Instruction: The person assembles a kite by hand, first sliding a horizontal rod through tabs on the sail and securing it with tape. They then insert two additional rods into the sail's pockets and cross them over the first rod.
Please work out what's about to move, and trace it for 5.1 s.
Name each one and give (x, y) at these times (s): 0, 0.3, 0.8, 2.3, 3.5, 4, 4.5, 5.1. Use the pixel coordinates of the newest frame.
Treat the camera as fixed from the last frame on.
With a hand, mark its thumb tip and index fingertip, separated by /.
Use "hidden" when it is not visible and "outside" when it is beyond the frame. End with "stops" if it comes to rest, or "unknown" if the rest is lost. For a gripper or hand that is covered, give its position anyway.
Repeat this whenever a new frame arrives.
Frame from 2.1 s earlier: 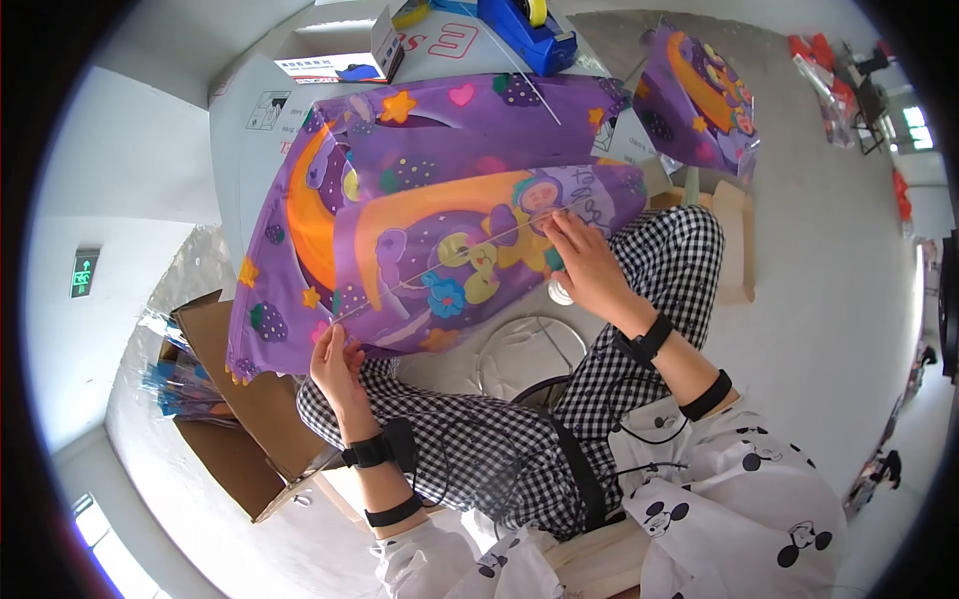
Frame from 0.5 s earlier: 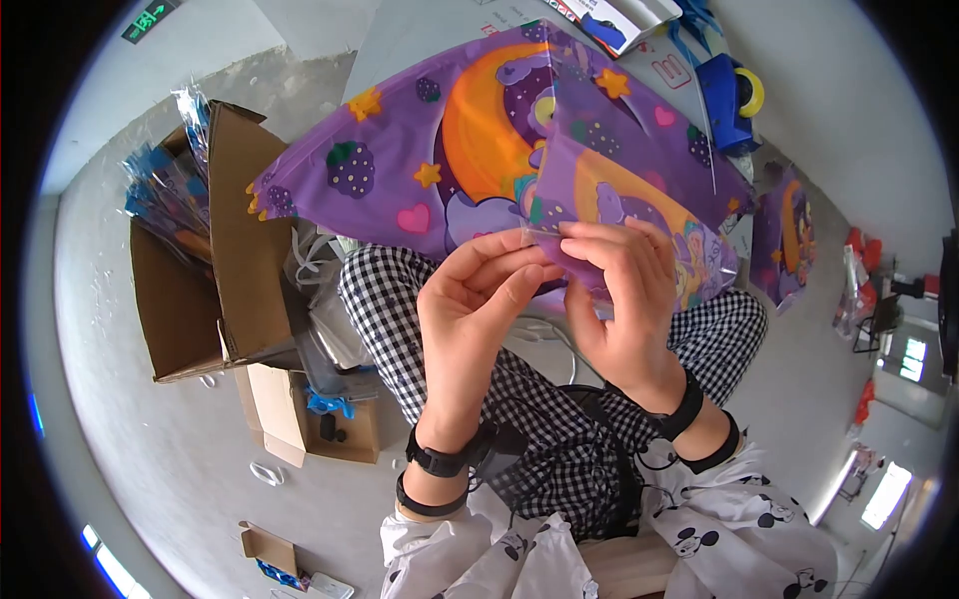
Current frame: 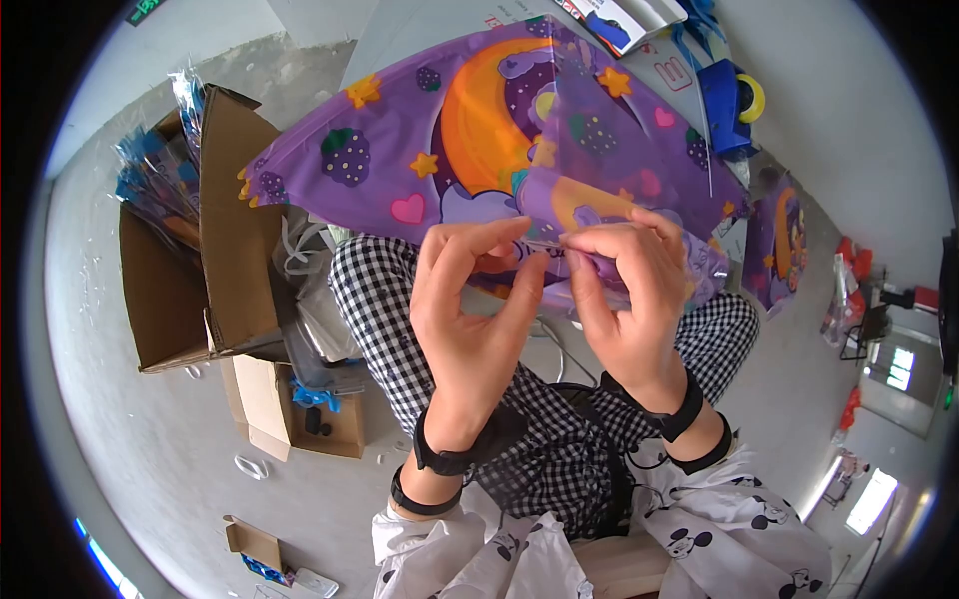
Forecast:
purple cartoon kite sail: (614, 210) (613, 206) (604, 220) (600, 236) (603, 230) (609, 226) (602, 218) (592, 231)
left hand: (531, 261)/(517, 221) (523, 271)/(526, 252) (491, 320)/(500, 313) (491, 324)/(503, 312) (491, 311)/(491, 310) (490, 321)/(495, 321) (434, 243)/(452, 236) (509, 317)/(506, 280)
right hand: (575, 255)/(581, 243) (560, 271)/(561, 261) (536, 323)/(535, 316) (529, 321)/(534, 323) (518, 322)/(530, 308) (524, 299)/(530, 291) (477, 305)/(479, 279) (694, 196)/(708, 183)

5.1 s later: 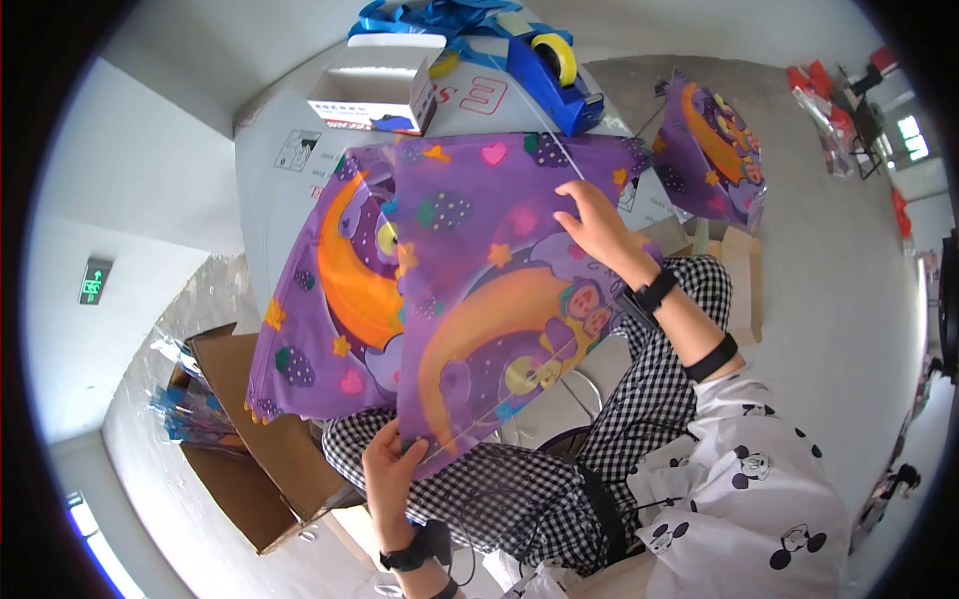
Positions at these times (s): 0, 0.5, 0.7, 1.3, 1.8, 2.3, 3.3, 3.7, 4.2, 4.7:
purple cartoon kite sail: (502, 299) (494, 303) (488, 297) (445, 284) (480, 298) (478, 275) stops
thin white kite rod: (559, 147) (559, 147) (559, 147) (559, 147) (559, 147) (552, 127) (588, 69) (594, 58) (609, 70) (697, 143)
thin white kite rod: hidden hidden hidden hidden hidden hidden hidden hidden (605, 88) (687, 172)
left hand: (426, 444)/(415, 416) (432, 463)/(418, 424) (430, 465)/(417, 423) (258, 278)/(251, 242) (414, 179)/(405, 147) (459, 211)/(454, 173) (384, 98)/(376, 101) (370, 111)/(365, 115) (379, 98)/(369, 104) (403, 164)/(407, 159)
right hand: (554, 214)/(560, 190) (519, 227)/(526, 195) (525, 215)/(533, 199) (627, 253)/(624, 236) (669, 268)/(689, 249) (569, 153)/(574, 143) (616, 119)/(623, 121) (629, 124)/(627, 124) (639, 128)/(639, 134) (739, 238)/(742, 243)

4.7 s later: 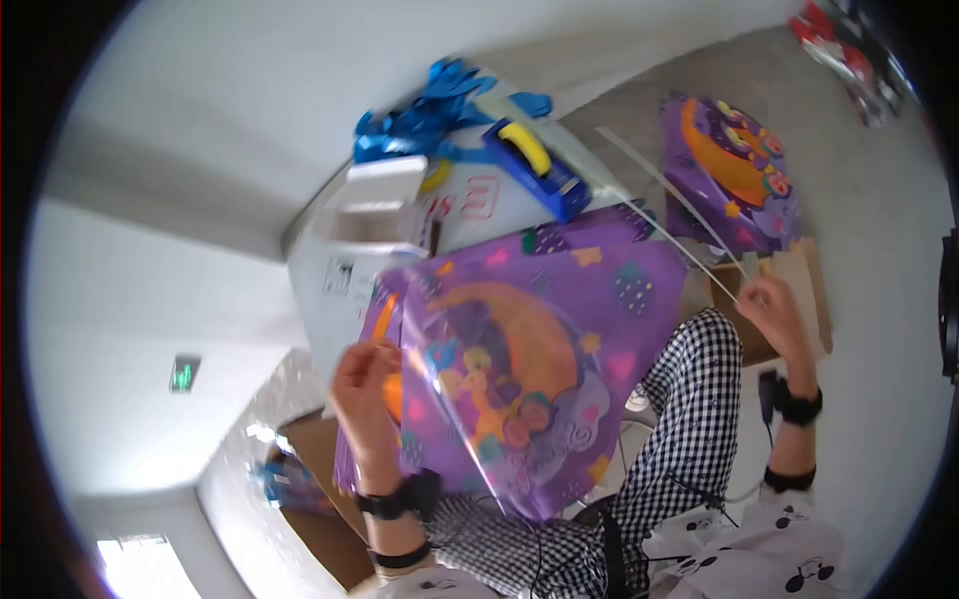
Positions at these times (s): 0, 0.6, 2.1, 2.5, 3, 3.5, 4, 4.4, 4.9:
thin white kite rod: (682, 202) (508, 540) (512, 582) (516, 578) (520, 575) (525, 573) (526, 570) (537, 555) (524, 505)
thin white kite rod: (674, 243) (570, 468) (448, 461) (465, 446) (467, 446) (466, 443) (458, 452) (450, 466) (453, 394)
left hand: (380, 348)/(383, 342) (415, 543)/(415, 540) (431, 585)/(429, 571) (437, 576)/(430, 566) (441, 571)/(435, 561) (447, 566)/(438, 561) (448, 558)/(438, 563) (443, 553)/(434, 556) (535, 535)/(525, 528)
right hand: (740, 304)/(746, 307) (657, 553)/(662, 547) (569, 586)/(569, 583) (568, 586)/(566, 582) (567, 582)/(568, 579) (569, 579)/(569, 576) (570, 575)/(565, 571) (558, 572)/(553, 567) (546, 525)/(540, 523)

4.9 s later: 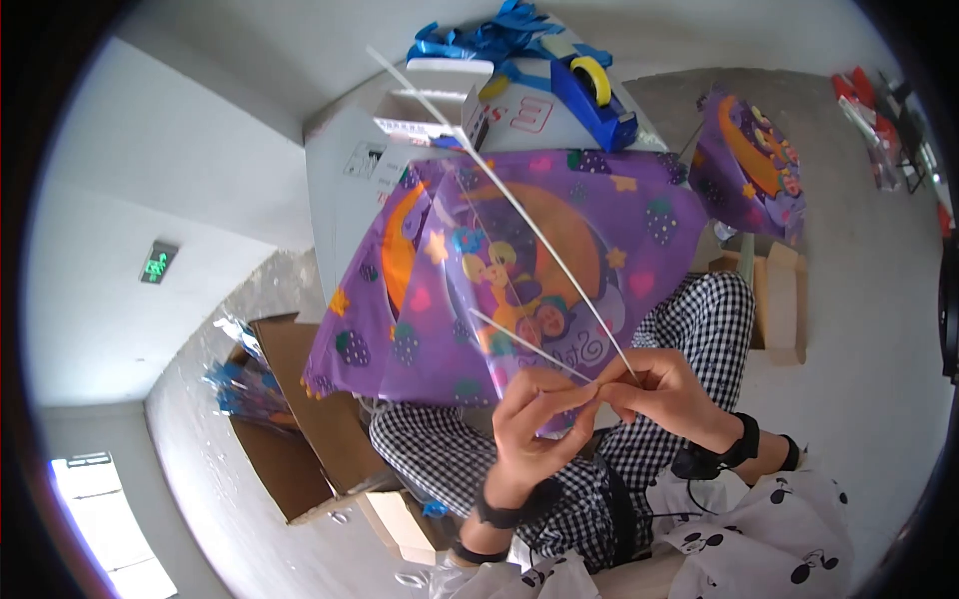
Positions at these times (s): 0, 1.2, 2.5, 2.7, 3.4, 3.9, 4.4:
thin white kite rod: (577, 373) (661, 278) (656, 328) (633, 381) (629, 438) stops
thin white kite rod: (532, 225) (646, 198) (567, 241) (520, 346) (505, 466) (510, 470) (515, 468)
left hand: (589, 408)/(587, 390) (452, 124)/(446, 128) (432, 150)/(441, 144) (407, 330)/(411, 307) (373, 472)/(374, 463) (373, 477)/(378, 463) (380, 481)/(383, 468)
right hand: (606, 391)/(596, 393) (678, 295)/(673, 300) (677, 348)/(671, 349) (661, 398)/(653, 397) (667, 458)/(662, 461) stops

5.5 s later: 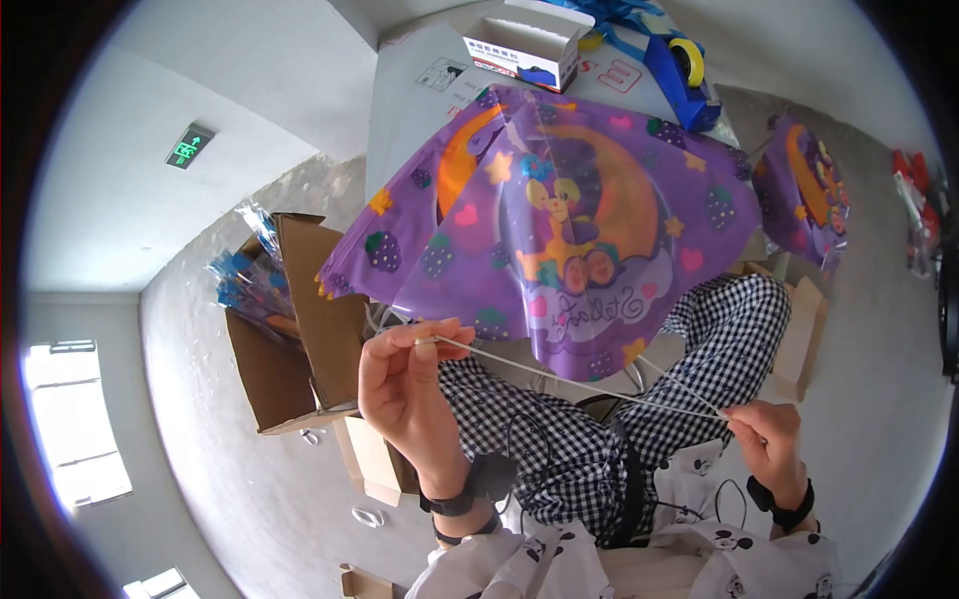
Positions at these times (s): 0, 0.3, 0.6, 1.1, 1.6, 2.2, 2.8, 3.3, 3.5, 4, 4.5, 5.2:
thin white kite rod: (701, 398) (702, 399) (702, 398) (702, 394) (704, 398) (711, 389) (646, 343) (620, 216) (663, 143) (651, 144) stops
thin white kite rod: (577, 383) (576, 384) (575, 385) (576, 391) (578, 392) (604, 382) (568, 309) (551, 141) (635, 65) (636, 36) (613, 190) (702, 121)
left hand: (418, 341)/(420, 329) (421, 337)/(421, 327) (424, 337)/(422, 328) (419, 354)/(421, 347) (421, 355)/(420, 349) (458, 342)/(456, 340) (472, 279)/(472, 273) (561, 139)/(532, 112) (611, 125)/(572, 84) (629, 196)/(619, 175) (598, 161)/(607, 157) (717, 244)/(712, 206)
right hand: (728, 422)/(729, 415) (728, 422)/(729, 417) (729, 421)/(730, 417) (729, 420)/(729, 416) (728, 421)/(731, 414) (734, 414)/(740, 404) (690, 358)/(692, 347) (659, 206)/(652, 204) (671, 124)/(663, 129) (673, 94)/(667, 90) (723, 283)/(720, 269) (780, 199)/(782, 197)

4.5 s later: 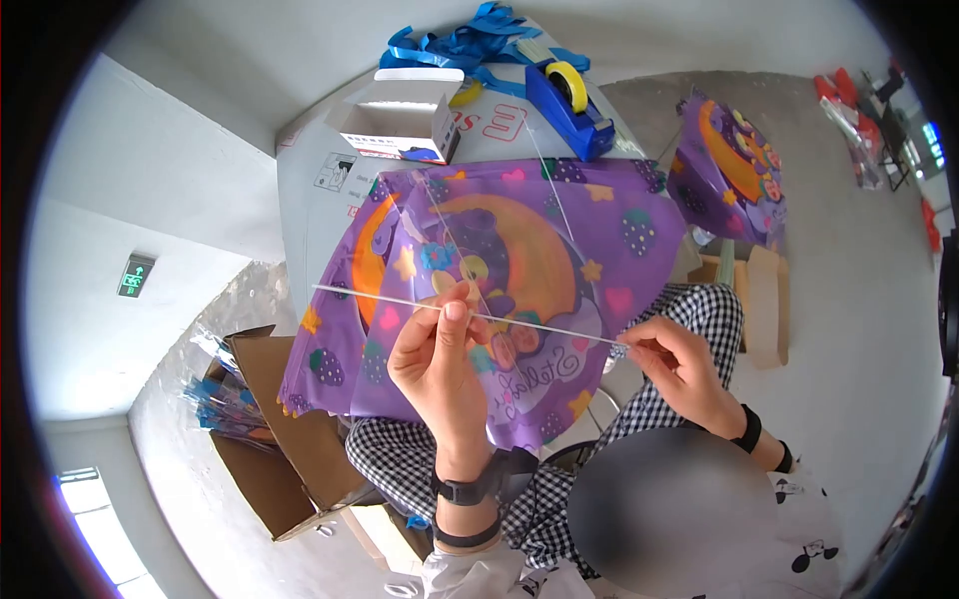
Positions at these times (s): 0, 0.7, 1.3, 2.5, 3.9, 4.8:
purple cartoon kite sail: (494, 292) (498, 292) (489, 304) (506, 304) (515, 301) (515, 301)
thin white kite rod: (479, 316) (581, 172) (576, 188) (579, 213) (600, 213) (605, 215)
left hand: (445, 309)/(457, 296) (628, 293)/(615, 254) (512, 218)/(491, 193) (542, 237)/(543, 209) (538, 236)/(539, 205) (545, 237)/(552, 207)
right hand: (629, 354)/(622, 342) (688, 226)/(690, 223) (657, 203)/(660, 202) (621, 227)/(626, 215) (626, 225)/(633, 212) (594, 215)/(600, 207)

